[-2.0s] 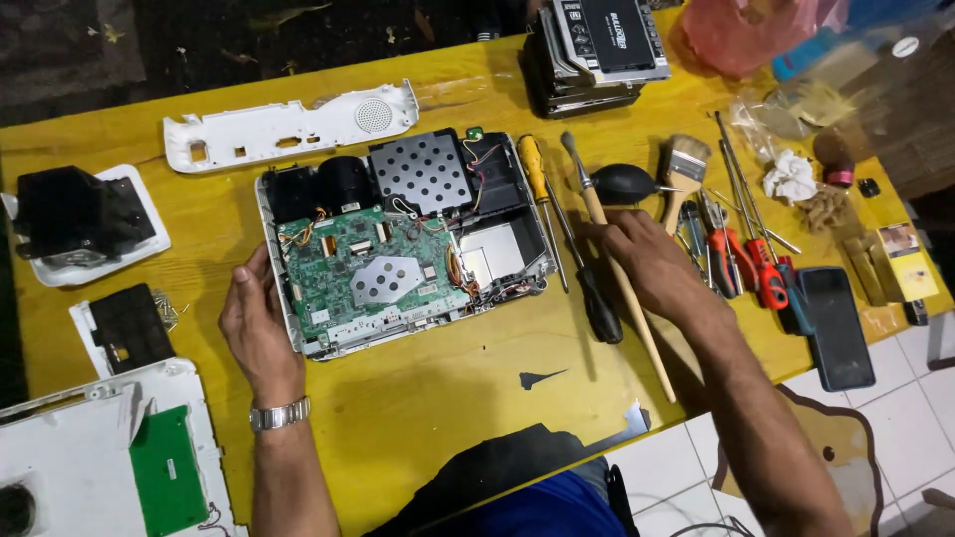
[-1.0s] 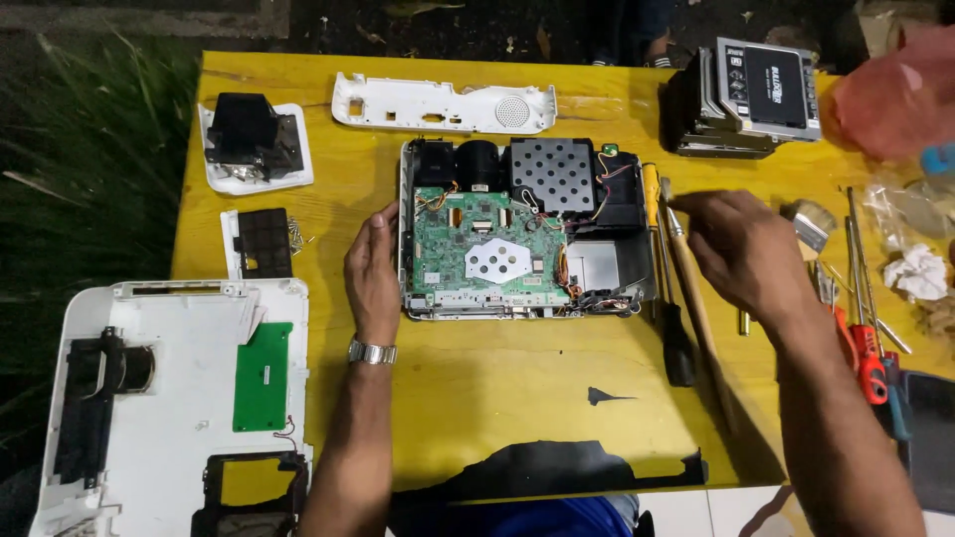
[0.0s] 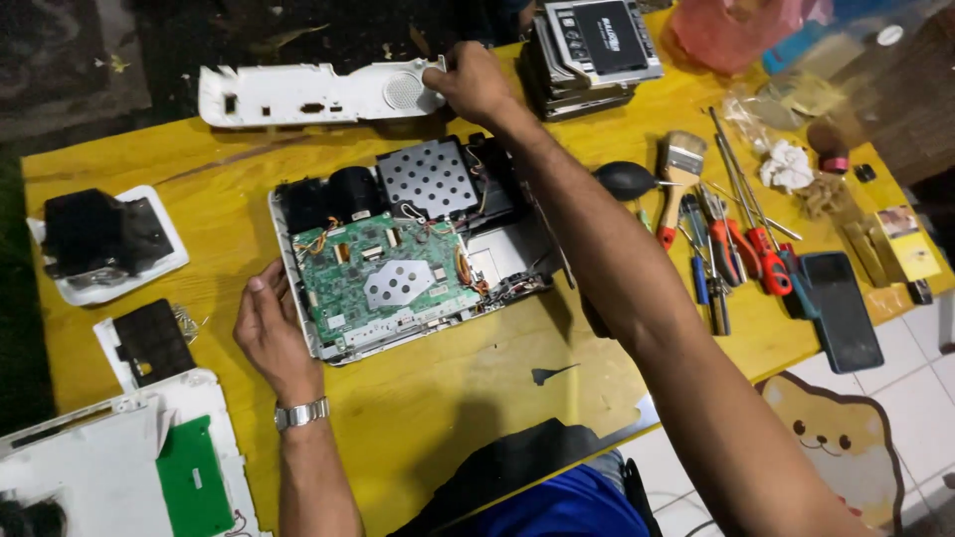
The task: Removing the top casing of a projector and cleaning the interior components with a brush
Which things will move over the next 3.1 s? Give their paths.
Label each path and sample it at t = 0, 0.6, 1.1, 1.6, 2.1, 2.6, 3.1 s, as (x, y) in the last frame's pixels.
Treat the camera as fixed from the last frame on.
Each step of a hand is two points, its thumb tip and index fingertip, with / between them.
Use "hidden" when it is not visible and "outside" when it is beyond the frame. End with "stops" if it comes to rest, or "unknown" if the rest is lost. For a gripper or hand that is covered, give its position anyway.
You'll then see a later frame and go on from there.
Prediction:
long white panel with speaker grille: (324, 94) (669, 100) (750, 147) (715, 160) (716, 160) (713, 167) (702, 173)
right hand: (423, 73)/(442, 73) (710, 190)/(710, 169) (798, 246)/(802, 236) (774, 240)/(777, 230) (766, 232)/(770, 227) (761, 236)/(767, 212) (509, 314)/(510, 269)

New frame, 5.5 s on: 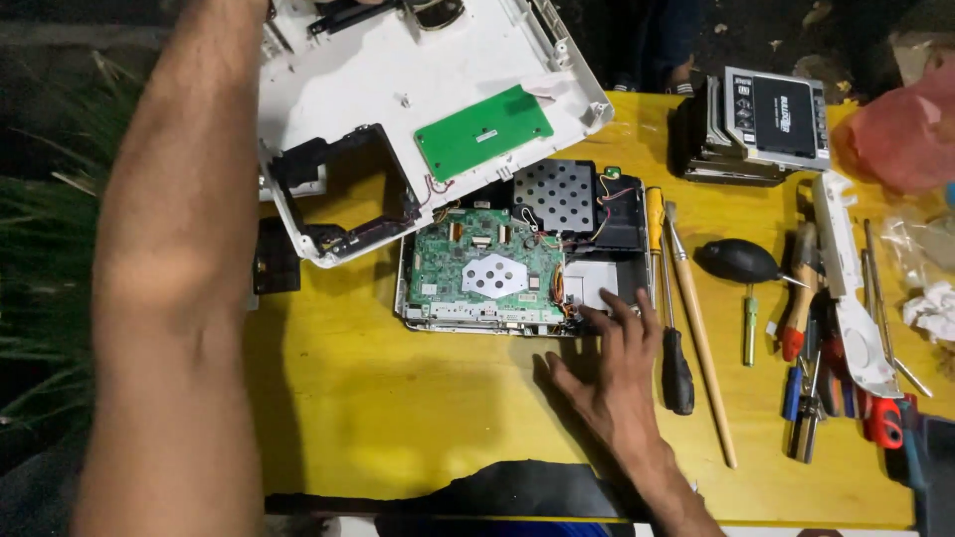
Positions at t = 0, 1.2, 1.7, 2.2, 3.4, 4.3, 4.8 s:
white top casing with green board: hidden (418, 131) (443, 114) (460, 103) (458, 146) stops
open projector body with circuit board: (525, 251) (527, 257) (526, 289) (523, 294) (524, 294) (525, 284) (528, 282)
right hand: (547, 361)/(585, 308) (518, 318)/(508, 330) (519, 367)/(495, 371) (516, 378)/(503, 386) (654, 398)/(647, 403) (692, 299)/(653, 273) (679, 302)/(667, 263)

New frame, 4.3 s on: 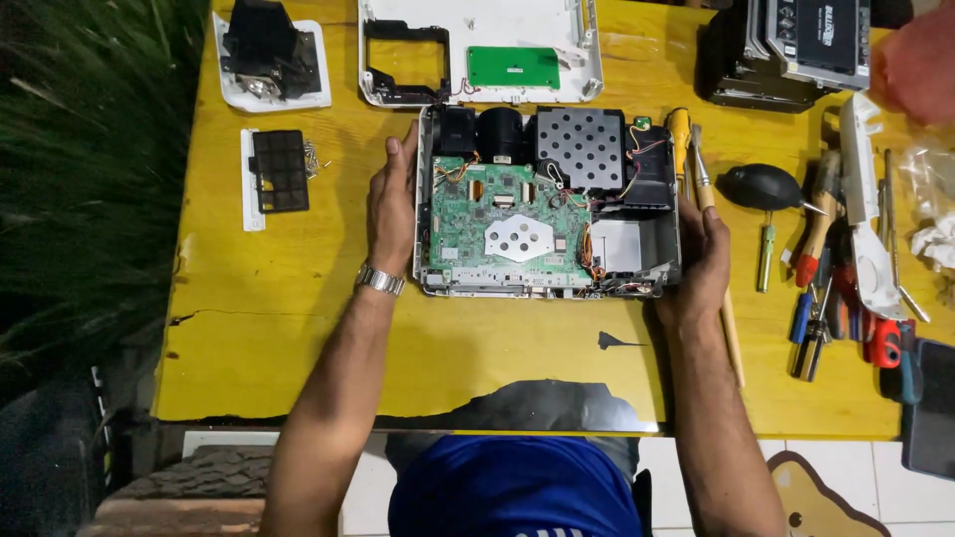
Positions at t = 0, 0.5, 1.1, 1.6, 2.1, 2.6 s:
left hand: (388, 144)/(410, 123) (408, 145)/(419, 117) (419, 148)/(415, 117) (485, 217)/(438, 113) (472, 201)/(484, 173) (467, 200)/(449, 136)
right hand: (718, 216)/(676, 193) (707, 217)/(693, 180) (687, 219)/(682, 184) (648, 230)/(659, 189) (649, 218)/(645, 205) (581, 228)/(574, 199)

